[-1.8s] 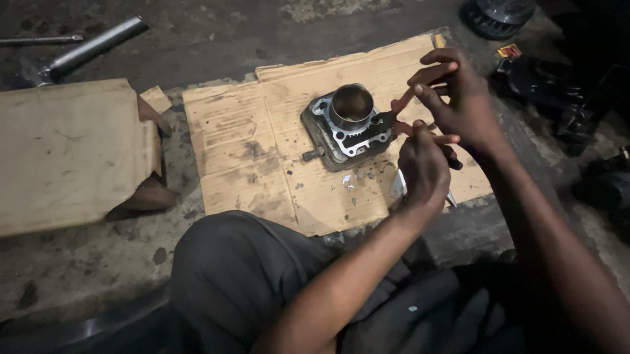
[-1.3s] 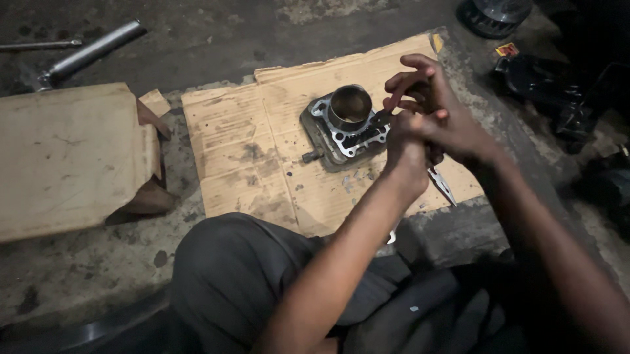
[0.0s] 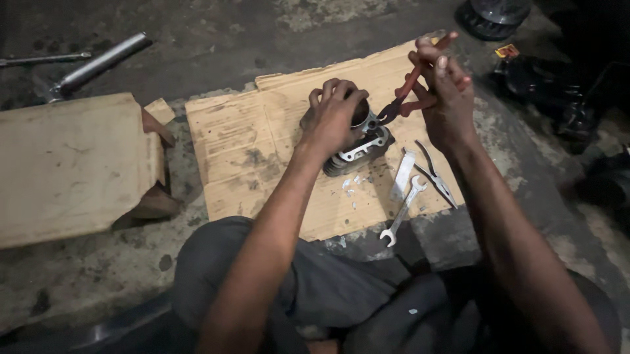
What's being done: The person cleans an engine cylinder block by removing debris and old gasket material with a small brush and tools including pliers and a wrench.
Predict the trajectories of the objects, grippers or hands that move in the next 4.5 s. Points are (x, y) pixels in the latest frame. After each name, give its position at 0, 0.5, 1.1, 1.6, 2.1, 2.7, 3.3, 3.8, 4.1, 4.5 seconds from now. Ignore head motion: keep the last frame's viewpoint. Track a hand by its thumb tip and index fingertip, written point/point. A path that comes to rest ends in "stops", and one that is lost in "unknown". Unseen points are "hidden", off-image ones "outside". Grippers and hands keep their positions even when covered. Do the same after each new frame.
red-handled combination pliers: (411, 92) (397, 95) (392, 92) (383, 89) (383, 88) (385, 85) (388, 94) stops
left hand: (358, 137)/(366, 96) (357, 134)/(367, 94) (354, 133)/(367, 94) (361, 129)/(356, 84) (369, 133)/(337, 90) stops
right hand: (443, 62)/(422, 54) (414, 66)/(402, 48) (400, 70)/(399, 38) (381, 86)/(399, 33) (394, 79)/(386, 39) (391, 78)/(390, 38) (405, 76)/(393, 36) (409, 76)/(411, 33) (411, 70)/(406, 32) (410, 69)/(409, 28)

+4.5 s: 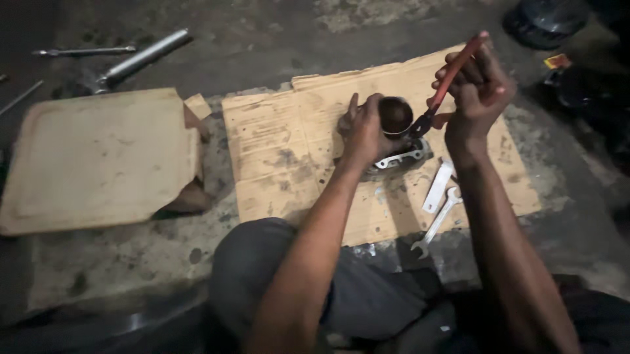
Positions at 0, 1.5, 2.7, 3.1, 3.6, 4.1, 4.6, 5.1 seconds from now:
red-handled combination pliers: (441, 102) (438, 102) (443, 102) (444, 104) (445, 104) (537, 123) (467, 109) (448, 105)
right hand: (466, 79)/(468, 37) (448, 98)/(453, 45) (466, 91)/(484, 28) (473, 92)/(481, 30) (476, 91)/(482, 30) (568, 82)/(582, 54) (493, 91)/(493, 44) (464, 106)/(461, 43)

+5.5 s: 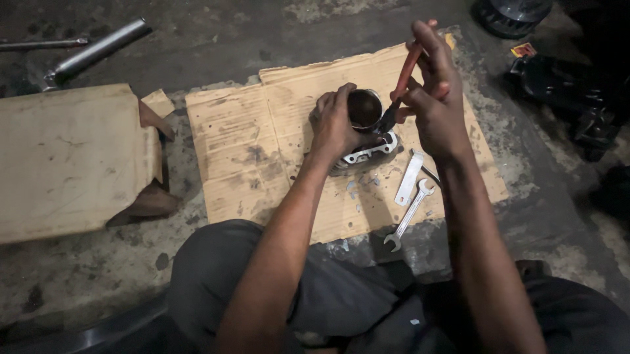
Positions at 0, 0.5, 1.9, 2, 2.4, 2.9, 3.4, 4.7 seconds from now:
red-handled combination pliers: (404, 96) (404, 90) (518, 112) (528, 115) (471, 148) (414, 174) stops
silver open-ended wrench: (408, 215) (408, 215) (408, 215) (408, 215) (408, 215) (408, 215) (408, 215) (394, 205)
engine cylinder block: (359, 133) (358, 133) (358, 132) (360, 134) (359, 134) (355, 133) (352, 133) (340, 124)
left hand: (380, 143)/(351, 85) (378, 140)/(350, 84) (377, 141)/(351, 86) (376, 141)/(351, 87) (376, 141)/(351, 89) (373, 140)/(349, 88) (372, 140)/(347, 87) (359, 128)/(329, 78)
right hand: (408, 96)/(417, 21) (394, 95)/(426, 44) (544, 88)/(587, 48) (565, 77)/(589, 46) (457, 89)/(444, 93) (454, 130)/(459, 122) (450, 138)/(458, 127) (400, 214)/(412, 207)

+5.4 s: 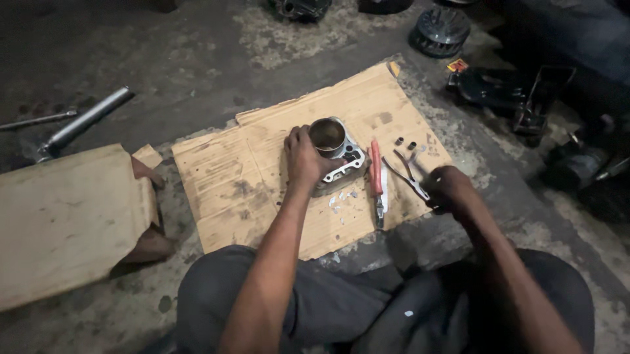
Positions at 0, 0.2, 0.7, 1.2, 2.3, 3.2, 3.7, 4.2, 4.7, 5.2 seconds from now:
silver open-ended wrench: (423, 175) (409, 154) (405, 148) (376, 155) (369, 158) (372, 153) (383, 151) (390, 144) (384, 153) (371, 155)
engine cylinder block: (329, 157) (340, 155) (344, 153) (340, 152) stops
left hand: (344, 163)/(308, 125) (350, 164)/(320, 122) (342, 160)/(315, 129) (339, 158)/(331, 127) (336, 160)/(319, 129) (335, 161)/(320, 126) stops
right hand: (423, 180)/(427, 188) (414, 169)/(409, 172) (401, 162)/(394, 166) (388, 170)/(385, 171) (385, 184)/(384, 178) (383, 172)/(387, 149) (386, 172)/(394, 147) (386, 173)/(387, 149) (386, 166)/(393, 138) (382, 179)/(385, 144)

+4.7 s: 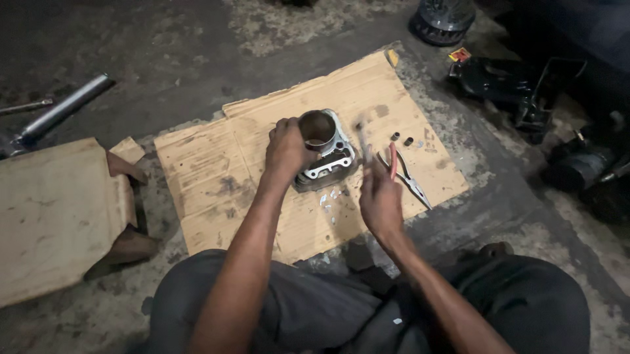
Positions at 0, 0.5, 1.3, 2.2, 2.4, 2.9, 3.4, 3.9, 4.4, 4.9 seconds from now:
silver open-ended wrench: (367, 155) (353, 158) (368, 155) (381, 153) (376, 150) (348, 158) (371, 156) (364, 156) (350, 172) (353, 173)
right hand: (370, 166)/(377, 136) (366, 180)/(367, 142) (372, 176)/(376, 152) (382, 167)/(387, 151) (368, 167)/(371, 152) (359, 171)/(362, 148) (361, 178)/(375, 150) (353, 188)/(370, 156) (347, 187)/(349, 170) (349, 190)/(356, 162)

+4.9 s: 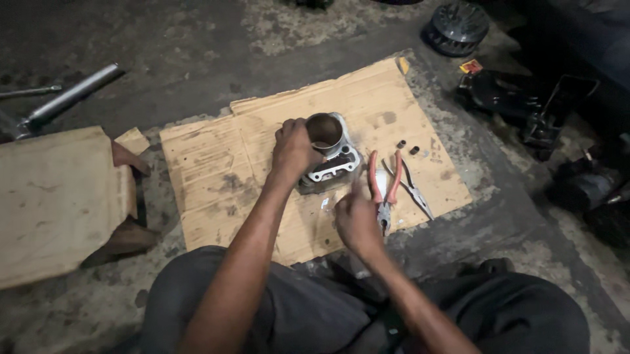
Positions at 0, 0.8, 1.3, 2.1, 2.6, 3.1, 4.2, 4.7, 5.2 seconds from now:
silver open-ended wrench: (357, 177) (376, 150) (348, 166) (343, 166) (377, 146) (343, 169) (381, 160) (367, 157) (344, 177)
right hand: (353, 194)/(361, 166) (369, 168)/(352, 190) (352, 172)/(336, 189) (349, 169)/(336, 192) (365, 168)/(341, 182) (344, 178)/(326, 196) (363, 182)/(344, 190) (360, 181)/(344, 185) (348, 187)/(335, 189)

